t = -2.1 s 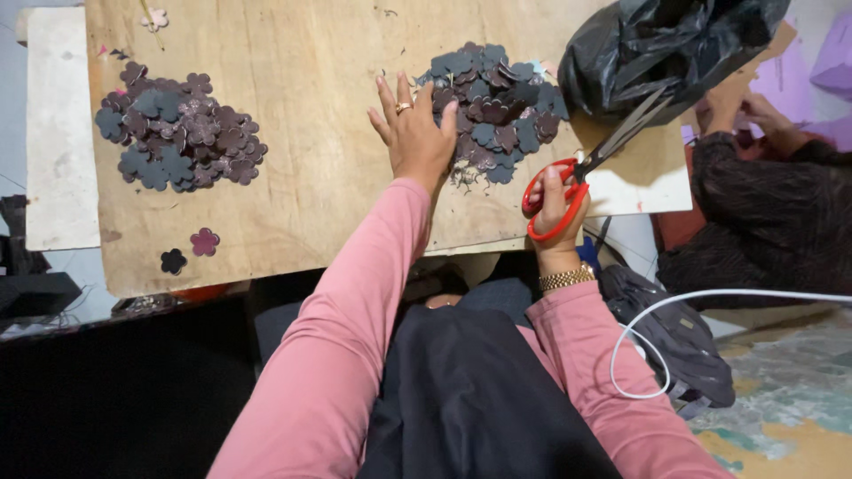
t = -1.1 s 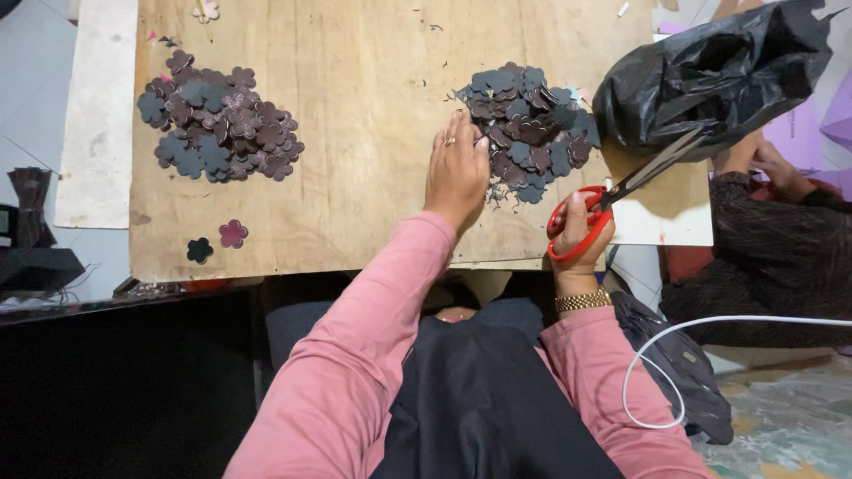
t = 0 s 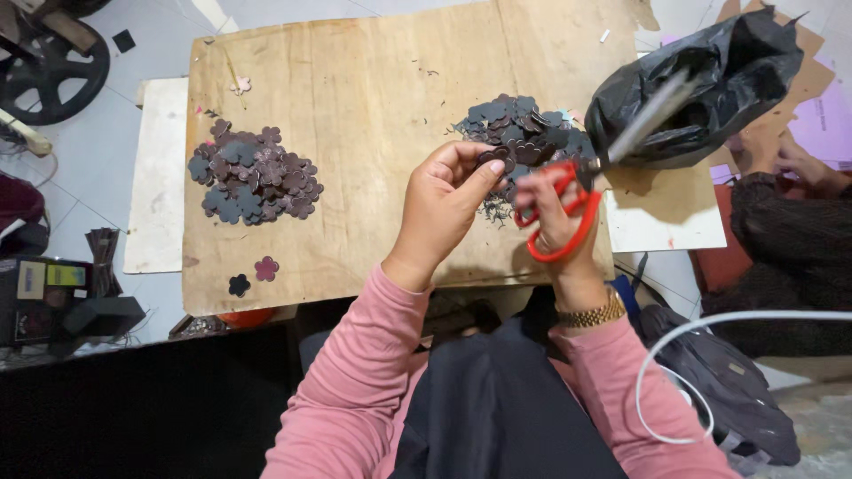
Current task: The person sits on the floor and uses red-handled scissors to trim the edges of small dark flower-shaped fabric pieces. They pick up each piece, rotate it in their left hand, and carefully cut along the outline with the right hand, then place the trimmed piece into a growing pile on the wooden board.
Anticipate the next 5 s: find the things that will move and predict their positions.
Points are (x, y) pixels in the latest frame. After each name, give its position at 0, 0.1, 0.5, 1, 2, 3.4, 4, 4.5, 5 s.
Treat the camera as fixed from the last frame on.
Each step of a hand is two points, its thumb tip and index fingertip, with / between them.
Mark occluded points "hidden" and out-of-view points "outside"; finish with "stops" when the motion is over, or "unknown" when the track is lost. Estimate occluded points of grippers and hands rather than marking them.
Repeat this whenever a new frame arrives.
red-handled scissors: (590, 169) (588, 139) (613, 115) (589, 154) (513, 224) stops
dark brown flower-shaped fabric piece: (497, 158) (500, 161) (522, 152) (515, 170) (488, 164) (488, 163) (488, 175) (485, 179) (491, 186)
left hand: (496, 164)/(498, 154) (500, 168)/(502, 160) (509, 199)/(506, 180) (502, 177)/(498, 173) (479, 170)/(466, 163) (478, 179)/(461, 165) (485, 188)/(475, 178) (488, 189)/(481, 181) (487, 192)/(481, 186)
right hand: (533, 179)/(530, 184) (525, 166)/(531, 164) (542, 142)/(559, 138) (526, 184)/(548, 167) (484, 271)/(480, 221) (508, 251)/(480, 245) (511, 261)/(482, 251) (512, 269)/(475, 247) (510, 271)/(476, 249)

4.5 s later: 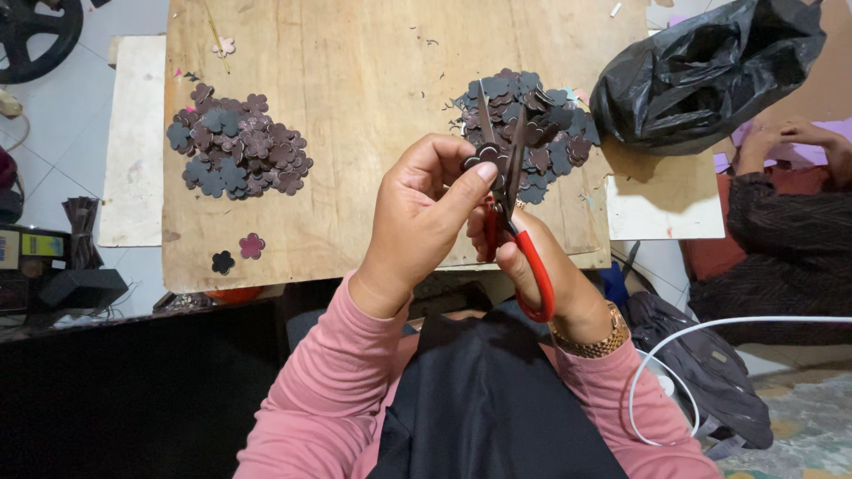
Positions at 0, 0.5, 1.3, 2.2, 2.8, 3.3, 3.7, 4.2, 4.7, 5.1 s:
dark brown flower-shaped fabric piece: (485, 160) (490, 167) (491, 180) (494, 179) (468, 166) (464, 162) (462, 156) (474, 155) (483, 156) (486, 153)
left hand: (486, 170)/(480, 161) (486, 173)/(480, 167) (490, 185)/(484, 181) (489, 183)/(482, 181) (475, 174)/(472, 165) (471, 168)/(474, 154) (464, 167)/(471, 146) (469, 166)/(464, 141) (482, 169)/(461, 143) (480, 169)/(458, 149)
right hand: (509, 255)/(470, 231) (507, 257)/(471, 232) (508, 256)/(476, 237) (504, 248)/(478, 237) (510, 241)/(474, 215) (497, 252)/(464, 207) (490, 254)/(465, 206) (492, 255)/(463, 216) (491, 258)/(463, 222) (500, 253)/(462, 227)

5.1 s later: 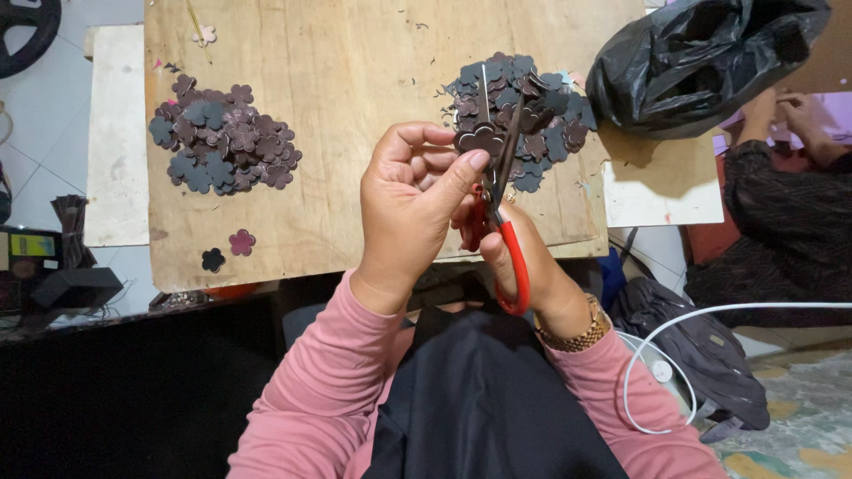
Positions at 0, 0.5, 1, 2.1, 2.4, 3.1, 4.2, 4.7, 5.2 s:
red-handled scissors: (491, 201) (492, 203) (493, 204) (493, 205) (496, 201) (479, 221) stops
dark brown flower-shaped fabric piece: (479, 141) (474, 140) (473, 142) (470, 148) (481, 144) (457, 160) stops
left hand: (474, 158)/(450, 138) (470, 158)/(444, 131) (470, 161)/(452, 138) (469, 166)/(468, 166) (473, 174)/(472, 172) (440, 179)/(439, 181) (440, 186)/(439, 186) (440, 187)/(439, 186) (442, 179)/(439, 181)
right hand: (495, 244)/(457, 218) (501, 241)/(462, 220) (497, 240)/(466, 226) (493, 244)/(475, 236) (500, 238)/(472, 234) (491, 268)/(467, 249) (496, 269)/(475, 258) (492, 267)/(485, 259) (491, 254)/(477, 258)

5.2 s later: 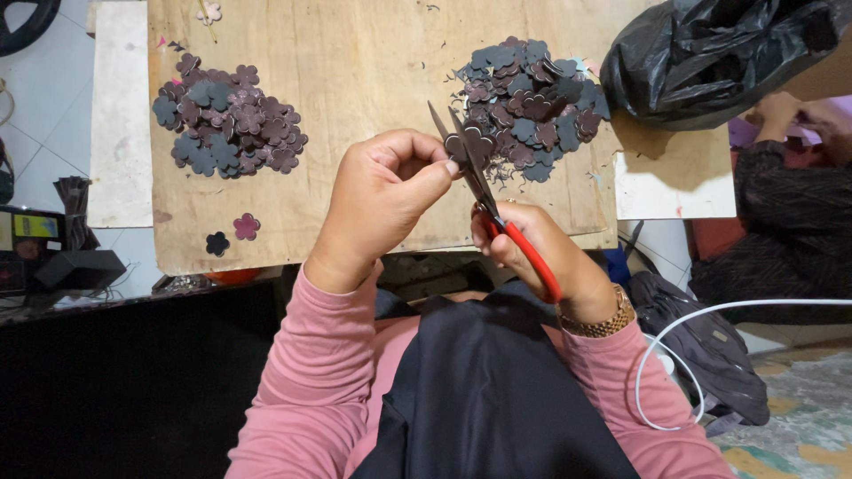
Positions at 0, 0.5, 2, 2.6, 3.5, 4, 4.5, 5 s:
red-handled scissors: (489, 205) (490, 203) (583, 169) (513, 184) (507, 195) (503, 191) stops
dark brown flower-shaped fabric piece: (467, 148) (479, 151) (499, 148) (462, 132) (488, 140) (482, 137) (475, 138) (477, 127)
left hand: (451, 166)/(448, 168) (460, 168)/(457, 170) (485, 150)/(488, 149) (456, 140)/(454, 130) (482, 150)/(475, 148) (476, 151)/(469, 145) (469, 148)/(463, 143) (477, 144)/(473, 139)
right hand: (500, 244)/(484, 247) (500, 248)/(477, 236) (515, 186)/(512, 198) (481, 230)/(482, 192) (486, 238)/(473, 203) (504, 228)/(470, 210) (503, 227)/(481, 223) (503, 216)/(477, 217)

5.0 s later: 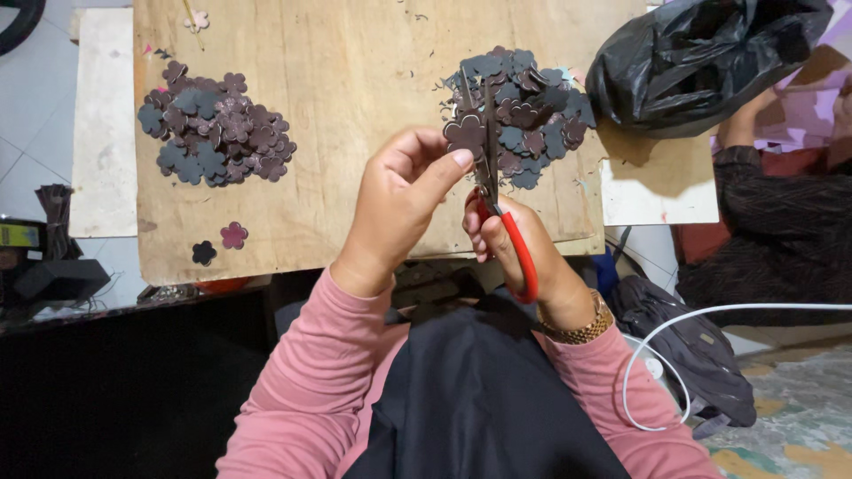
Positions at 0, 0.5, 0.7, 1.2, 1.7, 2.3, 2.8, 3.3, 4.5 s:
red-handled scissors: (490, 197) (489, 204) (488, 204) (495, 199) (481, 211) (480, 214) (480, 212) (482, 209) (530, 175)
dark brown flower-shaped fabric piece: (465, 136) (465, 148) (461, 150) (477, 139) (461, 156) (459, 164) (460, 160) (454, 145) (460, 155)
left hand: (464, 152)/(460, 147) (462, 165)/(460, 176) (459, 167)/(458, 175) (470, 162)/(471, 164) (447, 171)/(447, 176) (445, 179)/(443, 184) (448, 176)/(447, 178) (447, 162)/(448, 161) (457, 161)/(457, 145)
right hand: (492, 223)/(466, 224) (494, 240)/(466, 228) (490, 241)/(471, 235) (501, 231)/(472, 232) (495, 259)/(463, 236) (492, 261)/(482, 254) (493, 254)/(466, 247) (484, 256)/(471, 240) (482, 206)/(491, 198)

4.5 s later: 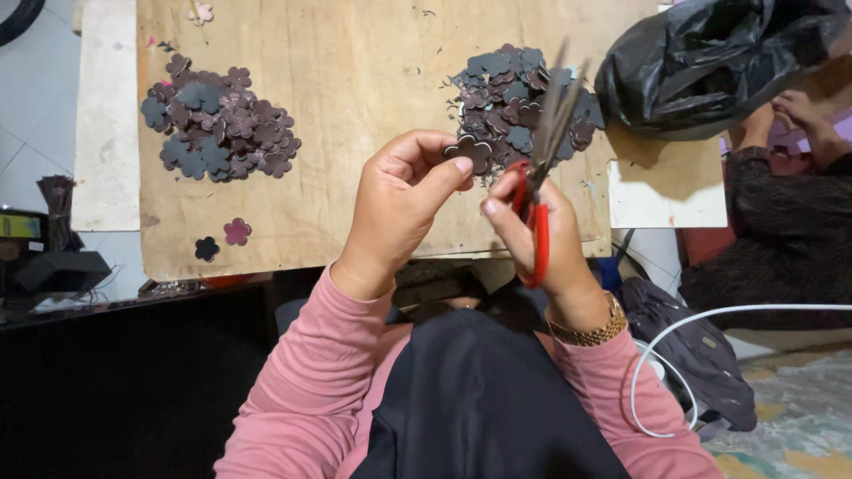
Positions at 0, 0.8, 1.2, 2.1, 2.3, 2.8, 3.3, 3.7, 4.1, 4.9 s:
red-handled scissors: (537, 176) (496, 204) (498, 202) (492, 208) (491, 208) (496, 205) (491, 209) (491, 205) (485, 215) (485, 218)
dark brown flower-shaped fabric piece: (467, 154) (481, 150) (487, 150) (469, 148) (466, 150) (478, 141) (475, 155) (482, 147) (464, 139) (468, 168)
left hand: (464, 160)/(464, 144) (476, 163)/(472, 154) (480, 165)/(476, 156) (463, 166)/(455, 149) (459, 166)/(448, 147) (470, 163)/(477, 165) (470, 173)/(472, 180) (474, 167)/(476, 175) (454, 158)/(458, 163) (453, 184)/(451, 190)
right hand: (488, 206)/(497, 198) (470, 248)/(459, 207) (477, 244)/(463, 212) (503, 246)/(472, 237) (499, 245)/(477, 246) (508, 240)/(474, 242) (499, 252)/(470, 242) (501, 240)/(470, 243) (500, 252)/(459, 238) (505, 268)/(480, 262)

